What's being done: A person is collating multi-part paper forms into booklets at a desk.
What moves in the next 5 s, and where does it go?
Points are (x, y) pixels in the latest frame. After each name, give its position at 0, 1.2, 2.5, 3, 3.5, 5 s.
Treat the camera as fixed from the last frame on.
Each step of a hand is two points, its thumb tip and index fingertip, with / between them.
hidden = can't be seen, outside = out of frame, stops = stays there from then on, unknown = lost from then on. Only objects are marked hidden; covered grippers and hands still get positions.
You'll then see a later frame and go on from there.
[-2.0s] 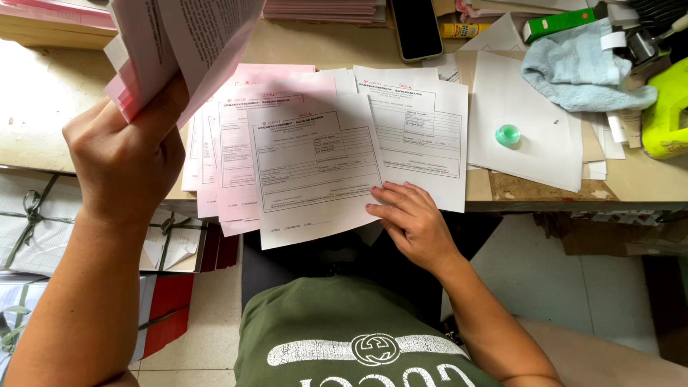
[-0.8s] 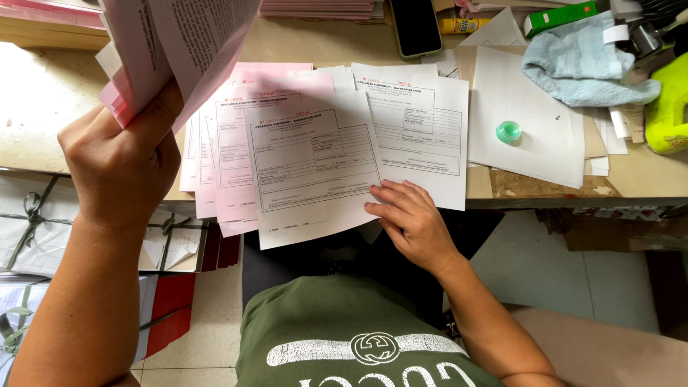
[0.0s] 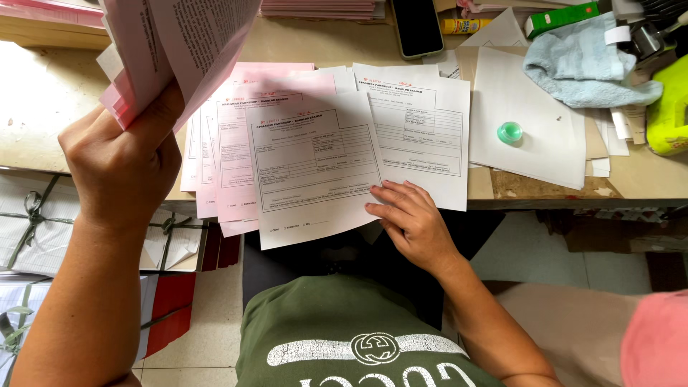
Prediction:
stack of pink and white forms: (183, 59) (306, 140) hidden (142, 112) hidden (321, 138)
white form sheet: hidden hidden (318, 155) (329, 166) (328, 163) hidden
left hand: (129, 130)/(183, 82) (304, 192)/(287, 181) unknown
right hand: (379, 215)/(368, 208) (348, 160)/(345, 144) (349, 225)/(340, 204) (368, 210)/(363, 208) (369, 208)/(358, 207) (372, 208)/(368, 206)

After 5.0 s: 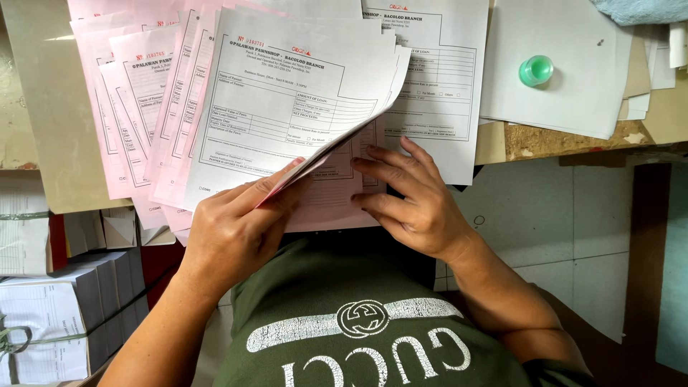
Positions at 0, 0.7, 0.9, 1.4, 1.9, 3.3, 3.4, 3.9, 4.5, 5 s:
stack of pink and white forms: (285, 113) (286, 115) (246, 89) (75, 70) (27, 67) (250, 66) (273, 100) (230, 73) (250, 95) (252, 95)
pink form sheet: (333, 188) (333, 188) (333, 188) (299, 146) (305, 154) (350, 151) (351, 166) (269, 152) (401, 162) (483, 160)
left hand: (278, 203)/(289, 197) (270, 187)/(272, 189) (234, 162)/(218, 167) (22, 103)/(61, 87) outside/(37, 91) (220, 128)/(258, 127) (269, 171)/(295, 161) (199, 151)/(183, 108) (255, 189)/(257, 202) (273, 181)/(278, 180)
right hand: (364, 200)/(358, 201) (360, 198)/(373, 167) (352, 228)/(353, 197) (380, 218)/(372, 211) (413, 215)/(402, 205) (450, 184)/(441, 183) (397, 180)/(389, 179) (330, 187)/(316, 161) (517, 165)/(507, 171) (613, 200)/(611, 201)

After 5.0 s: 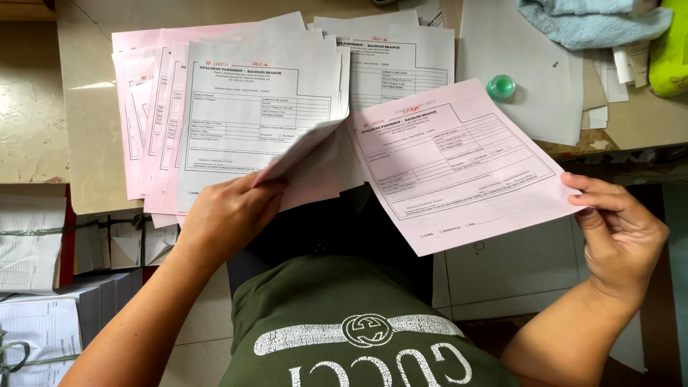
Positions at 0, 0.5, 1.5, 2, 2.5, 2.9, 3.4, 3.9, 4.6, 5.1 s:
stack of pink and white forms: (258, 118) (197, 63) (208, 90) (240, 113) (240, 100) (236, 80) (218, 46) (267, 116) (206, 68) (152, 62)
pink form sheet: (457, 167) (356, 149) (286, 140) (433, 160) (426, 153) (338, 135) (384, 121) (330, 161) (250, 151) (238, 142)
left hand: (274, 193)/(278, 192) (180, 124)/(208, 111) (172, 155)/(217, 120) (268, 192)/(280, 177) (233, 153)/(227, 156) (219, 133)/(231, 144) (173, 111)/(209, 95) (288, 176)/(284, 175) (164, 149)/(194, 124) (109, 139)/(140, 108)
right hand: (577, 200)/(576, 202) (462, 173)/(456, 173) (380, 171)/(377, 166) (538, 191)/(542, 192) (533, 184)/(537, 184) (419, 156)/(419, 160) (483, 169)/(488, 167) (353, 173)/(352, 172) (306, 195)/(303, 177) (305, 195)/(304, 189)

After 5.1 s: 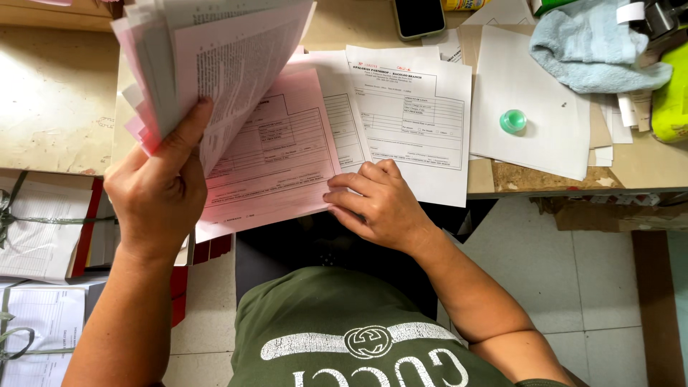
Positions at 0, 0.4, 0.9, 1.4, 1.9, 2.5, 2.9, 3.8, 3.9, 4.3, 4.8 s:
stack of pink and white forms: (215, 75) (178, 60) (293, 136) (301, 129) (261, 54) (275, 76) (293, 90) (271, 108) (269, 108) (284, 130) (261, 98)
pink form sheet: (274, 151) (323, 173) (460, 165) (477, 165) (401, 151) (322, 144) (326, 183) (306, 142) (305, 142) (445, 173) (453, 169)
left hand: (166, 137)/(200, 112) (138, 123)/(181, 90) (318, 218)/(304, 220) (298, 192)/(293, 190) (214, 113)/(246, 103) (242, 128)/(250, 141) (307, 174)/(304, 178) (236, 168)/(266, 154) (235, 171)/(265, 161) (311, 223)/(306, 204) (240, 145)/(241, 137)
right hand: (329, 203)/(328, 199) (414, 212)/(404, 202) (547, 229)/(546, 222) (558, 236)/(554, 229) (478, 213)/(475, 204) (389, 192)/(380, 188) (366, 196)/(360, 191) (337, 188)/(325, 173) (341, 179)/(330, 176) (529, 202)/(523, 199) (538, 212)/(538, 210)

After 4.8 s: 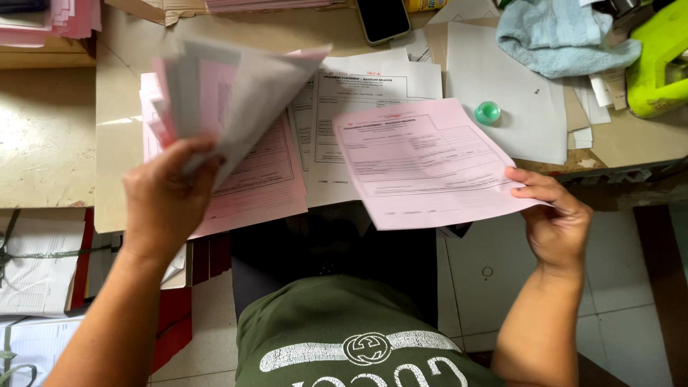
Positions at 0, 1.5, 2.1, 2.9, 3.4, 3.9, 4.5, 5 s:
stack of pink and white forms: (231, 113) (232, 127) (287, 146) (215, 106) (212, 128) (205, 108) (237, 69) (281, 136)
white form sheet: (376, 102) (388, 142) (393, 133) (363, 131) (365, 133) (356, 124) (341, 135) (362, 127)
left hand: (216, 161)/(215, 153) (214, 179)/(220, 149) (302, 210)/(297, 208) (180, 187)/(208, 164) (204, 232)/(204, 223) (162, 174)/(194, 158) (197, 134)/(221, 130) (284, 192)/(294, 177)
right hand: (517, 197)/(516, 196) (423, 201)/(411, 186) (352, 199)/(347, 195) (397, 198)/(386, 185) (402, 198)/(388, 184) (386, 193)/(374, 178) (374, 198)/(362, 186) (402, 158)/(413, 137)

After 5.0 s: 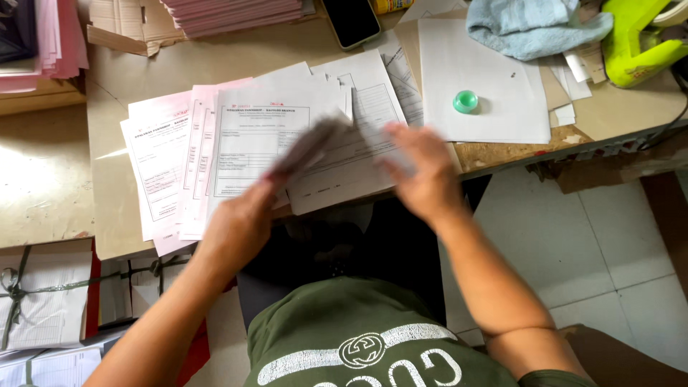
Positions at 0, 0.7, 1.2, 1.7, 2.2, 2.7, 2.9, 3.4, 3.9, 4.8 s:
stack of pink and white forms: (258, 151) (199, 163) (182, 160) (180, 158) (176, 154) (181, 150) (182, 153) (190, 152) (178, 108) (185, 158)
small green fingertip moistener jar: (466, 102) (464, 100) (284, 154) (211, 187) (234, 164) (467, 91) (466, 95) (455, 89) stops
white form sheet: (349, 145) (349, 145) (349, 145) (349, 145) (349, 145) (349, 145) (349, 145) (349, 145) (298, 156) (338, 146)
left hand: (268, 205)/(276, 189) (236, 227)/(233, 220) (196, 202)/(174, 171) (198, 206)/(220, 192) (199, 205)/(210, 191) (226, 207)/(219, 211) (220, 201)/(220, 203) (211, 222)/(221, 199) (162, 184)/(182, 161) (213, 227)/(214, 226)
right hand: (379, 158)/(385, 137) (458, 109)/(464, 102) (285, 166)/(290, 156) (211, 204)/(212, 175) (238, 176)/(234, 161) (460, 98)/(469, 96) (461, 104)/(470, 101) (383, 192)/(386, 158) (336, 208)/(326, 204) (375, 197)/(359, 188)

